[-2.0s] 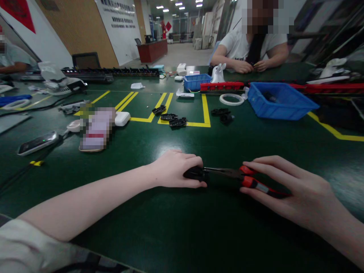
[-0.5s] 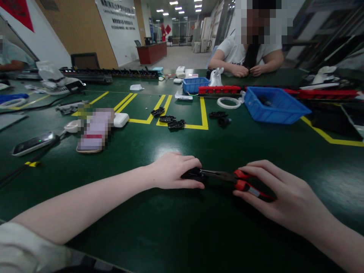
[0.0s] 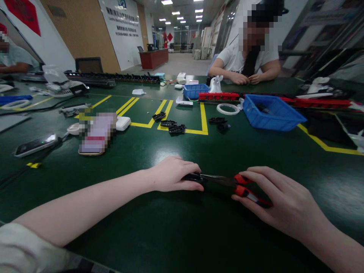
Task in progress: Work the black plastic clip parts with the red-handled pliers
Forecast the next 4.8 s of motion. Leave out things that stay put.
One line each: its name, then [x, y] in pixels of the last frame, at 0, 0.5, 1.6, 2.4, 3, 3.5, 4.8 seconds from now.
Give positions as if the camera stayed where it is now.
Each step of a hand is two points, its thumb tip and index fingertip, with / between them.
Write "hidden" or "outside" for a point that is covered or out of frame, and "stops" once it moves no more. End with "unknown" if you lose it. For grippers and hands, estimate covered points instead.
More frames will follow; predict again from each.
right hand: [240, 192]/[239, 175] [240, 190]/[239, 173] [235, 192]/[235, 174] [239, 191]/[235, 178] [234, 193]/[231, 181] [238, 191]/[233, 178] [235, 189]/[231, 173]

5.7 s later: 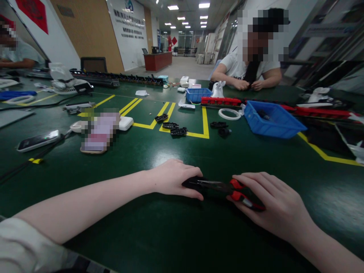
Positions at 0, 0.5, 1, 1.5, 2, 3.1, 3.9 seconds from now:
red-handled needle-nose pliers: [233, 190] [233, 190] [235, 193] [237, 189] [241, 175] [237, 193] [227, 183]
left hand: [203, 201]/[199, 180] [202, 201]/[199, 180] [200, 205]/[200, 181] [202, 201]/[201, 178] [203, 201]/[202, 180] [198, 196]/[201, 185] [199, 191]/[205, 176]
right hand: [238, 194]/[234, 179] [238, 194]/[234, 178] [239, 196]/[235, 182] [235, 196]/[235, 180] [242, 183]/[241, 166] [240, 199]/[235, 178] [227, 193]/[229, 182]

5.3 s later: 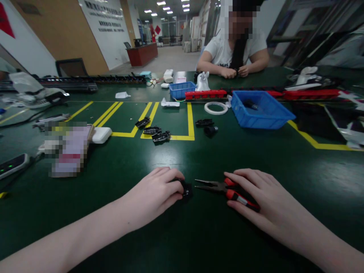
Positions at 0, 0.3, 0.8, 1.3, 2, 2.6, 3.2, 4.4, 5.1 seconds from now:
red-handled needle-nose pliers: [227, 188] [225, 184] [225, 186] [227, 187] [226, 186] [238, 193] [238, 193] [226, 184] [228, 180]
black plastic clip part: [185, 190] [183, 188] [177, 188] [178, 188] [171, 192] hidden hidden [179, 192] [179, 184]
left hand: [177, 193]/[182, 195] [178, 193]/[178, 192] [182, 175]/[185, 176] [184, 184]/[190, 184] [181, 194]/[184, 196] [183, 196]/[184, 199] [189, 203]/[190, 205] [187, 205]/[189, 189] [189, 193]/[193, 182]
right hand: [229, 198]/[222, 173] [230, 198]/[223, 173] [229, 201]/[223, 174] [230, 200]/[223, 173] [217, 209]/[208, 175] [195, 211]/[191, 191] [188, 207]/[189, 196] [230, 194]/[232, 176] [235, 189]/[230, 168]

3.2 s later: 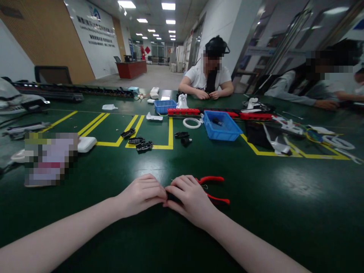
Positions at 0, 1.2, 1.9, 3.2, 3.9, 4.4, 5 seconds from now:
red-handled needle-nose pliers: [202, 189] [195, 183] [195, 178] [192, 182] [190, 184] [189, 180] [191, 179]
black plastic clip part: hidden [158, 190] [158, 183] [157, 183] [155, 183] [157, 182] [159, 181]
left hand: [164, 197]/[165, 199] [163, 200]/[166, 188] [165, 190]/[169, 182] [165, 190]/[168, 183] [163, 190]/[167, 183] [164, 190]/[166, 182] [167, 188]/[169, 180]
right hand: [164, 201]/[166, 192] [197, 190]/[200, 176] [200, 185]/[197, 169] [194, 189]/[193, 174] [193, 191]/[193, 177] [192, 187]/[188, 171] [193, 187]/[190, 172]

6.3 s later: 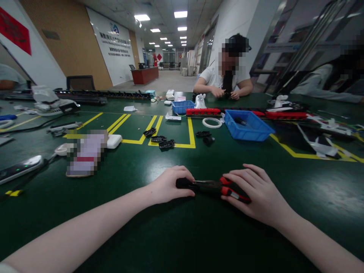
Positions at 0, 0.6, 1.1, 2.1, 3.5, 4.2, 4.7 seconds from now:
left hand: [195, 194]/[196, 185] [195, 196]/[196, 185] [195, 195]/[195, 185] [194, 198]/[195, 187] [184, 186]/[197, 185] [195, 200]/[195, 190] [192, 197]/[196, 190]

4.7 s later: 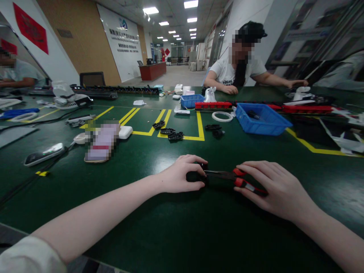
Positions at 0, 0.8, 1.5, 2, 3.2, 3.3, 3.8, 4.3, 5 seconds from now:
red-handled needle-nose pliers: [235, 177] [233, 182] [232, 181] [233, 182] [232, 182] [233, 182] [233, 181] [233, 183] [231, 185]
left hand: [202, 185]/[206, 179] [204, 188]/[207, 181] [205, 189]/[209, 178] [206, 191]/[207, 179] [209, 191]/[214, 171] [209, 191]/[215, 167] [208, 193]/[216, 168] [209, 195]/[215, 169] [208, 198]/[211, 167]
right hand: [240, 185]/[237, 169] [237, 188]/[236, 174] [237, 187]/[235, 171] [237, 188]/[235, 172] [237, 184]/[234, 170] [238, 184]/[234, 171] [236, 186]/[235, 172] [235, 188]/[234, 174] [236, 190]/[232, 177]

